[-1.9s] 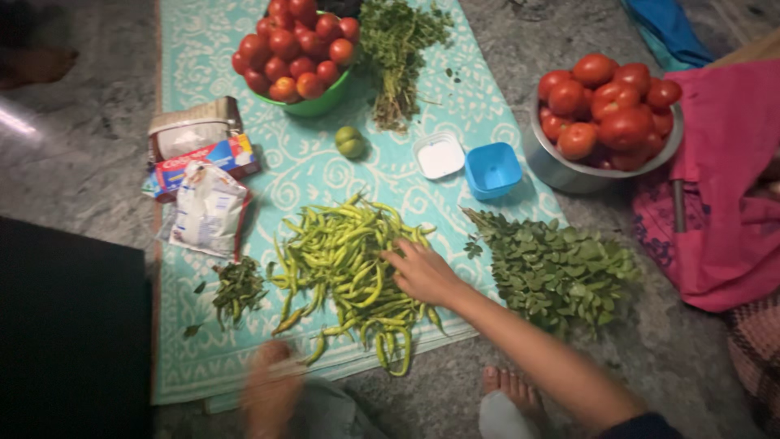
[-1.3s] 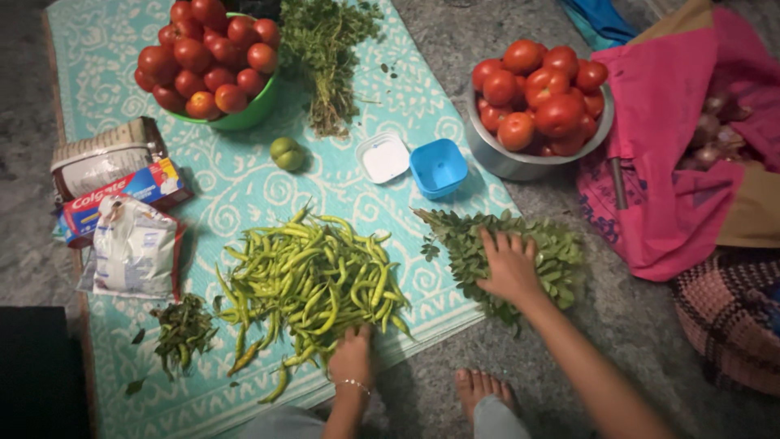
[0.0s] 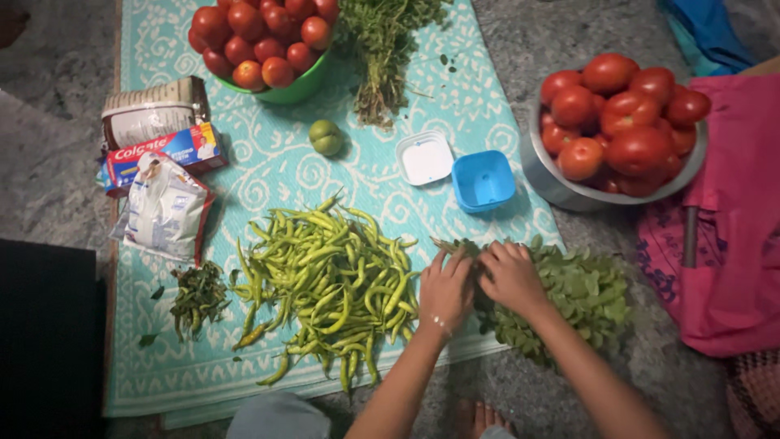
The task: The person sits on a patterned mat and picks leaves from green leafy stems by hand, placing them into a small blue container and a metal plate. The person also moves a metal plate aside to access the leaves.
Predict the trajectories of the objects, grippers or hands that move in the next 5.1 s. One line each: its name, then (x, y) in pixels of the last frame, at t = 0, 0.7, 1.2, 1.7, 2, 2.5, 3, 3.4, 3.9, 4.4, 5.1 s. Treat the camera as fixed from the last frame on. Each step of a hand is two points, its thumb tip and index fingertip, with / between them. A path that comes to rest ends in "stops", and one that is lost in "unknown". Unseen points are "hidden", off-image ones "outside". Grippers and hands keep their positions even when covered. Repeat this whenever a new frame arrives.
bunch of curry leaves: (555, 296) (539, 296) (540, 305) (537, 304) (540, 306) (540, 307) (535, 302) (536, 304) (540, 305) stops
left hand: (468, 287)/(468, 264) (466, 271)/(459, 279) (466, 275)/(462, 248) (461, 254)/(459, 255) (458, 261)/(462, 247) (472, 270)/(467, 260) (470, 274)/(467, 263) (470, 270)/(469, 260) (477, 265)/(474, 259) (481, 268)/(474, 256) (469, 266)/(467, 259)
right hand: (483, 275)/(484, 259) (487, 271)/(483, 261) (488, 271)/(483, 262) (476, 268)/(473, 258) (487, 253)/(487, 252) (502, 247)/(500, 244) (478, 269)/(479, 255) (492, 269)/(489, 260) (489, 276)/(490, 262) (484, 277)/(488, 263) (490, 280)/(490, 269)

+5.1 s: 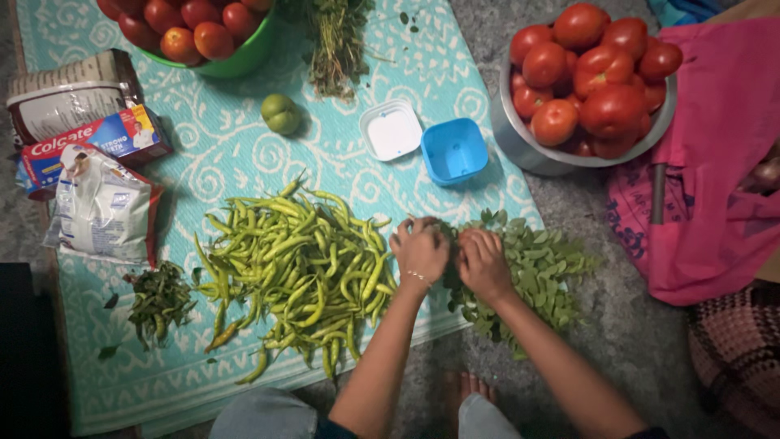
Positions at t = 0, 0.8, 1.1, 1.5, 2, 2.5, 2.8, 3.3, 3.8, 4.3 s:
bunch of curry leaves: (517, 274) (511, 272) (512, 270) (509, 267) (493, 270) (501, 270) (500, 274) (542, 270) (504, 291) (509, 262)
left hand: (441, 242)/(438, 234) (449, 235)/(437, 226) (436, 235)/(434, 223) (428, 257)/(428, 256) (416, 264)/(430, 258) (430, 279)/(431, 272) (424, 278)/(419, 276) (438, 284)/(443, 282) (414, 270)/(409, 280) (427, 279)/(432, 278)
right hand: (462, 254)/(462, 243) (447, 264)/(453, 252) (448, 267)/(450, 250) (448, 289)/(440, 259) (452, 285)/(447, 252) (458, 282)/(451, 252) (456, 287)/(446, 254) (488, 299)/(460, 256) (469, 290)/(447, 252) (453, 271)/(435, 247)

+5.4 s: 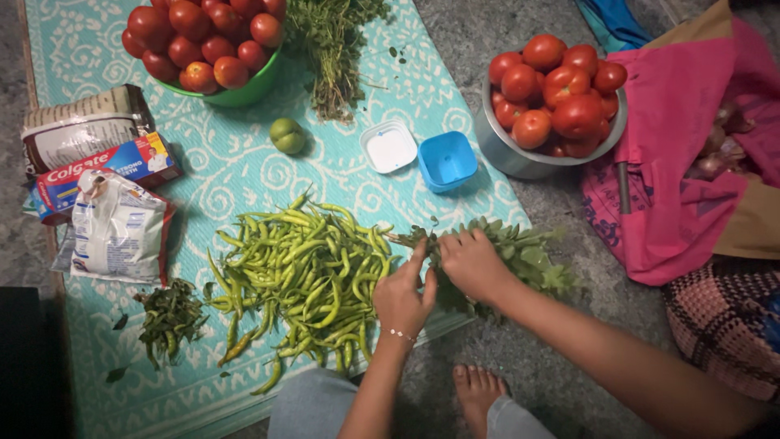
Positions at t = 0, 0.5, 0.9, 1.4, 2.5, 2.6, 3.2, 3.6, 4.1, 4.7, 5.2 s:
bunch of curry leaves: (490, 265) (511, 268) (522, 260) (516, 248) (487, 246) (489, 247) (482, 254) (478, 257) (498, 252) (489, 262) (497, 269)
left hand: (432, 270)/(424, 238) (435, 278)/(427, 243) (430, 270)/(422, 236) (418, 255)/(417, 249) (418, 291)/(403, 286) (415, 292)/(398, 288) (392, 275)/(399, 268) (400, 268)/(396, 270) (400, 260)/(394, 260) (410, 278)/(408, 267) (406, 262)/(412, 241)
right hand: (452, 259)/(446, 242) (453, 270)/(453, 262) (452, 271)/(452, 263) (451, 273)/(451, 265) (460, 272)/(441, 255) (460, 275)/(439, 257) (466, 272)/(441, 252) (463, 271)/(438, 253) (465, 257)/(441, 241) (467, 248)/(458, 231) (465, 251)/(458, 233)

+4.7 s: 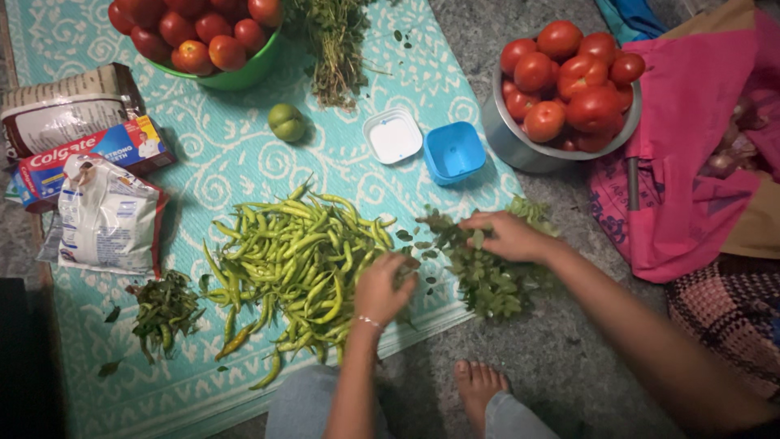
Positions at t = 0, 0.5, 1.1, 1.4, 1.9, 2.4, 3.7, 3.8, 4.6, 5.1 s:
bunch of curry leaves: (494, 259) (502, 266) (500, 263) (510, 252) (496, 251) (504, 250) (487, 258) (489, 258) (495, 259) (503, 255)
left hand: (413, 275)/(412, 263) (410, 259)/(416, 237) (413, 257)/(399, 219) (393, 253)/(376, 224) (373, 250)/(375, 245) (115, 317)/(112, 319) (423, 294)/(420, 285) (424, 299)/(425, 280) (456, 286)/(456, 252) (452, 272)/(452, 259)
right hand: (472, 244)/(462, 226) (469, 247)/(462, 229) (459, 259)/(444, 243) (462, 263)/(440, 242) (475, 248)/(465, 223) (464, 247)/(454, 224) (501, 231)/(494, 214) (504, 233)/(498, 216) (503, 243)/(501, 226) (459, 242)/(458, 232)

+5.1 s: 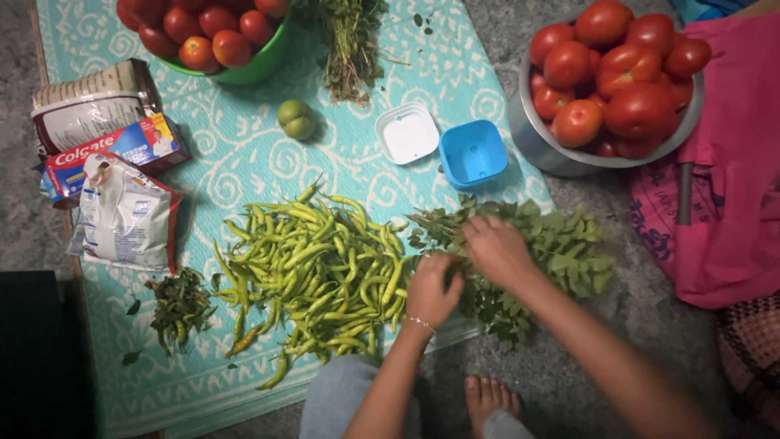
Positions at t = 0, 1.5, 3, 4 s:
single curry leaf sprig: hidden (485, 275) (463, 284) (437, 285)
left hand: (457, 276)/(458, 261) (461, 269)/(457, 249) (449, 275)/(448, 270) (398, 249)/(408, 239)
right hand: (468, 243)/(467, 232) (494, 261)/(492, 268) (477, 284)/(472, 297) (476, 136)/(470, 134)

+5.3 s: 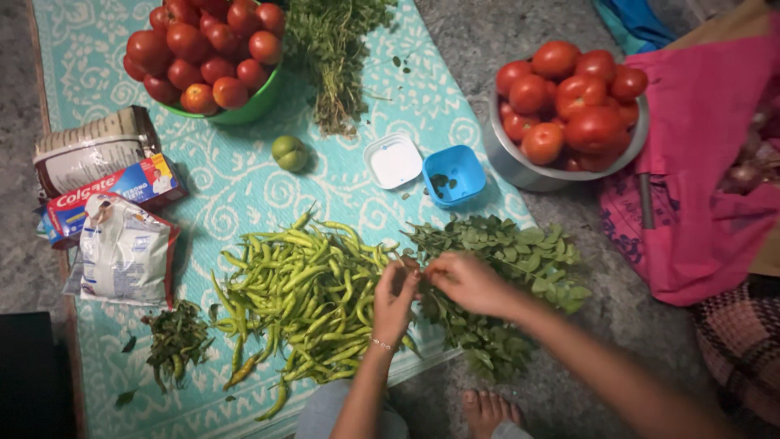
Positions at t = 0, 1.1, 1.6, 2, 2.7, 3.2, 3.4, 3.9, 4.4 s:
left hand: (416, 274)/(417, 269) (412, 267)/(411, 260) (415, 270)/(419, 260) (422, 272)/(420, 267) (419, 278)/(421, 275) (403, 273)/(405, 272) (391, 268)/(394, 268) (394, 267)/(393, 271) (405, 267)/(398, 268)
right hand: (435, 279)/(430, 277) (475, 164)/(472, 165) (464, 220)/(458, 209) (454, 311)/(457, 295) (464, 307)/(463, 303) (470, 317)/(468, 302) (489, 319)/(492, 313) (510, 203)/(520, 226) (438, 172)/(438, 167)

